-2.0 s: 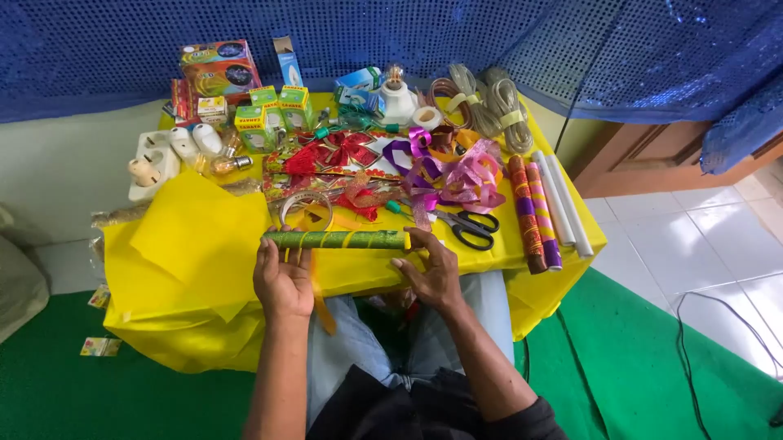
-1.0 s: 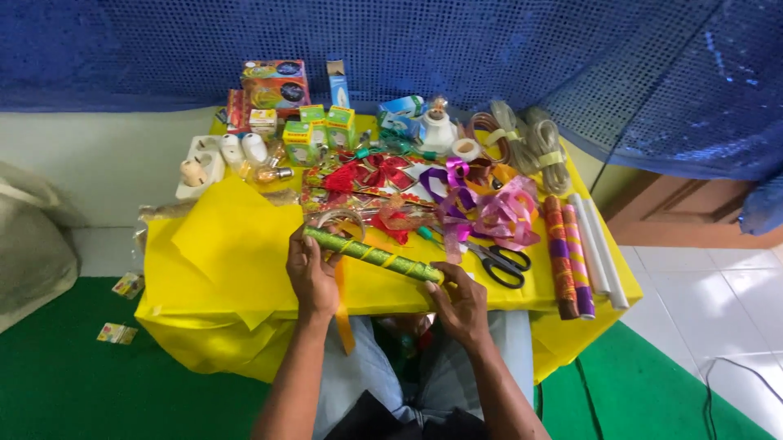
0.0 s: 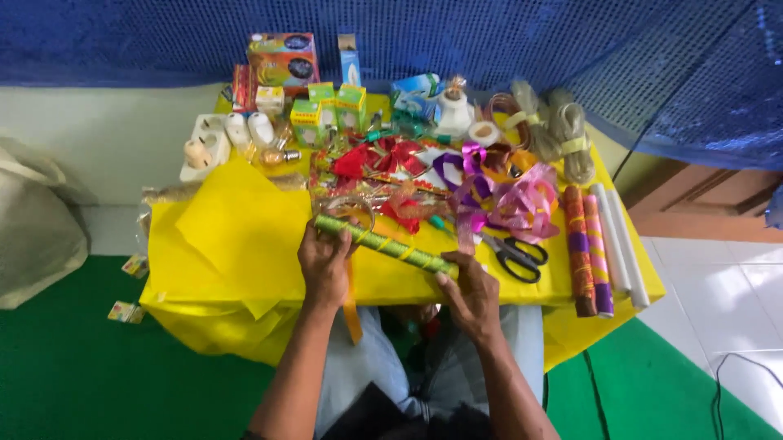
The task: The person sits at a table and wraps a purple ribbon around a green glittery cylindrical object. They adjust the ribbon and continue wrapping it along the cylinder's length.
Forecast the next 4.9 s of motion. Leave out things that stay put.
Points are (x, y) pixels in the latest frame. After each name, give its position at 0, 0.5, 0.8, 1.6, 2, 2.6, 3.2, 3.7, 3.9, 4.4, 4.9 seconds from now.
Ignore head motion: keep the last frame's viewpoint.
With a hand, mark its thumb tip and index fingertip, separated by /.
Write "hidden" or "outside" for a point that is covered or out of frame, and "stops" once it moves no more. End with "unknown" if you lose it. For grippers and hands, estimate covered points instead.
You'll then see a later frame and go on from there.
green glittery tube with yellow spiral: (387, 246) (390, 246) (390, 248) (366, 232) (347, 217) (349, 220) (363, 233) (361, 240) stops
shiny purple-magenta ribbon: (470, 224) (470, 224) (470, 224) (470, 224) (470, 224) (470, 224) (467, 197) (487, 125) (497, 115) (511, 162) (502, 164)
left hand: (346, 228)/(333, 209) (351, 233)/(348, 215) (360, 234)/(359, 225) (329, 225)/(333, 215) (303, 226)/(311, 220) (305, 224)/(313, 223) (322, 229)/(327, 216) (321, 234)/(327, 224) (320, 236)/(327, 222) (324, 234)/(331, 223) (331, 232)/(337, 216)
right hand: (439, 277)/(443, 257) (437, 282)/(442, 258) (435, 280)/(439, 264) (435, 277)/(454, 244) (512, 255)/(506, 244) (485, 232)/(481, 216) (475, 208)/(476, 203) (494, 116)/(501, 123) (518, 115)/(515, 116) (549, 162)/(537, 167) (545, 170)/(537, 168)

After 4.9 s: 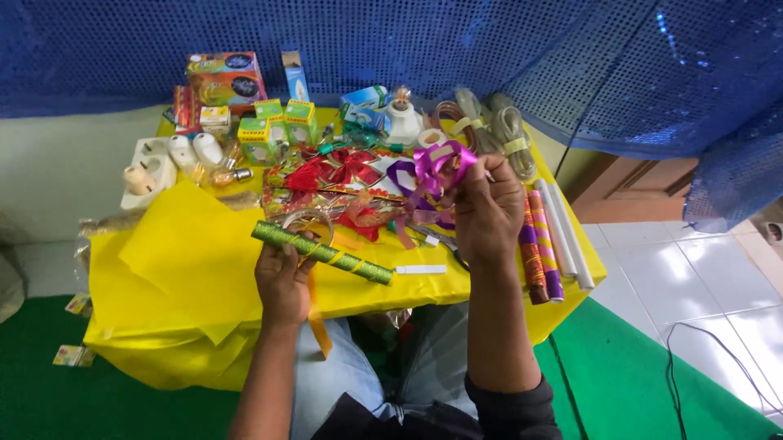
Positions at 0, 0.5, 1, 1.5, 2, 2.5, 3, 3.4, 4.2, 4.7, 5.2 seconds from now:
green glittery tube with yellow spiral: (323, 253) (338, 227) (346, 235) (358, 252) (361, 258) (353, 252) (343, 251) (346, 260) (353, 258) (361, 245) (375, 251)
shiny purple-magenta ribbon: (443, 165) (432, 168) (408, 184) (396, 205) (387, 214) (395, 215) (393, 216) (394, 247) (415, 241) stops
left hand: (287, 245)/(293, 229) (330, 221)/(324, 204) (347, 207)/(353, 196) (366, 206)/(378, 209) (369, 206)/(373, 216) (385, 215)/(381, 220) (378, 214)/(371, 218) (386, 232)/(383, 239) (396, 243)/(392, 250) (354, 206)/(373, 201) (359, 214)/(398, 201)
right hand: (481, 167)/(474, 167) (468, 177)/(460, 180) (433, 198)/(427, 203) (414, 208)/(411, 217) (405, 219)/(408, 228) (411, 209)/(405, 207) (438, 201)/(432, 197) (397, 232)/(384, 225) (402, 247)/(394, 238) (416, 239)/(411, 228) (409, 233)/(406, 224)

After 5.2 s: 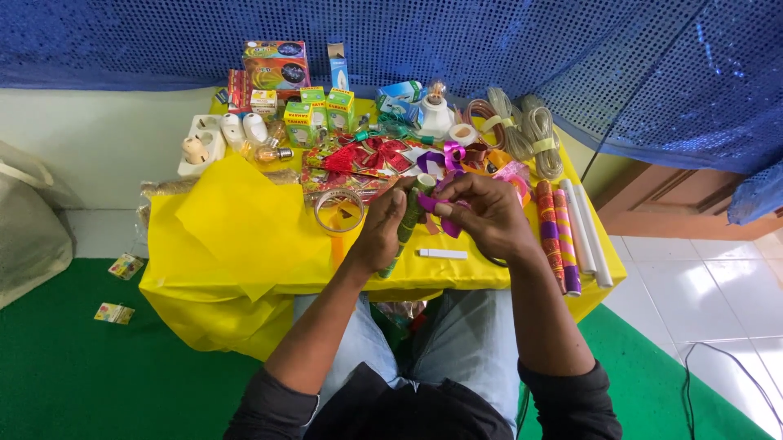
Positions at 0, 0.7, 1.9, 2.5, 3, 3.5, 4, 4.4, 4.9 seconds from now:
green glittery tube with yellow spiral: (405, 225) (410, 225) (413, 224) (413, 224) (412, 225) (409, 226) (413, 223) (408, 219) (407, 207)
shiny purple-magenta ribbon: (439, 211) (439, 208) (439, 210) (440, 211) (440, 212) (432, 210) (431, 207) (434, 202) (436, 193)
left hand: (393, 189)/(429, 180) (408, 199)/(427, 200) (400, 193)/(423, 204) (400, 192)/(423, 206) (406, 188)/(431, 204) (402, 186)/(429, 210) (393, 203)/(407, 193) (433, 215)/(421, 184) (421, 203)/(424, 176)
right hand: (437, 210)/(436, 201) (438, 203)/(440, 195) (439, 205)/(439, 197) (440, 206)/(440, 198) (440, 207)/(440, 199) (439, 206)/(438, 198) (437, 205)/(438, 199) (438, 204)/(437, 194) (444, 201)/(442, 185)

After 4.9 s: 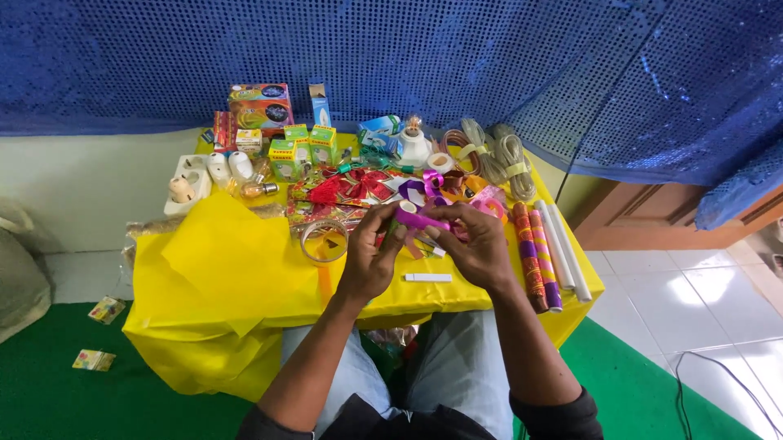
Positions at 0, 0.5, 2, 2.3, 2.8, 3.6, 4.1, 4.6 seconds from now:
green glittery tube with yellow spiral: (391, 236) (388, 236) (400, 242) (398, 242) (397, 247) (396, 247) (399, 267) (374, 295)
shiny purple-magenta ribbon: (418, 221) (412, 220) (429, 226) (427, 226) (425, 229) (422, 227) (422, 218) (405, 243)
left hand: (404, 231)/(406, 205) (395, 223)/(389, 197) (419, 244)/(405, 206) (419, 243)/(406, 205) (417, 248)/(409, 211) (417, 239)/(402, 206) (416, 239)/(424, 211) (395, 252)/(403, 239)
right hand: (426, 229)/(423, 213) (416, 227)/(419, 221) (438, 230)/(439, 222) (437, 229)/(437, 221) (436, 228)/(436, 220) (430, 230)/(433, 224) (431, 218)/(434, 214) (405, 244)/(408, 247)

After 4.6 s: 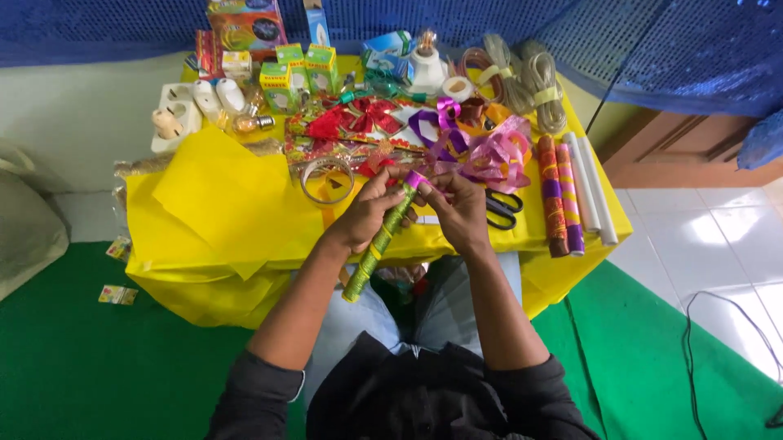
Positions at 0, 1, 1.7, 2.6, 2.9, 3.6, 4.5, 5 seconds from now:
green glittery tube with yellow spiral: (383, 237) (365, 237) (381, 246) (381, 245) (383, 250) (392, 220) (364, 214) (368, 214)
shiny purple-magenta ribbon: (416, 181) (410, 192) (419, 210) (424, 208) (425, 212) (423, 198) stops
left hand: (405, 191)/(414, 177) (402, 193)/(408, 191) (408, 205)/(422, 201) (417, 208)/(426, 198) (418, 209)/(427, 205) (419, 201)/(426, 191) (410, 199)/(414, 181) (412, 204)/(417, 192)
right hand: (417, 183)/(419, 185) (443, 196)/(440, 182) (435, 213)/(434, 210) (438, 216)/(434, 212) (438, 218)/(434, 213) (429, 208)/(429, 208) (421, 206)/(421, 207) (426, 210)/(427, 212)

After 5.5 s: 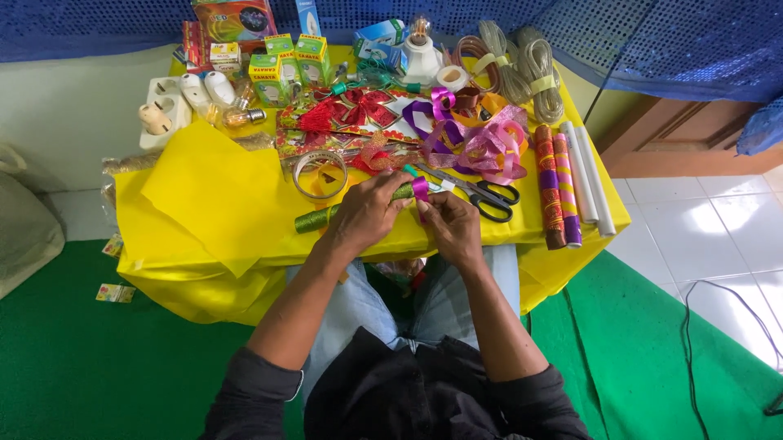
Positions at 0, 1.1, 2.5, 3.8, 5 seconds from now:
right hand: (423, 203)/(422, 204) (425, 206)/(428, 186) stops

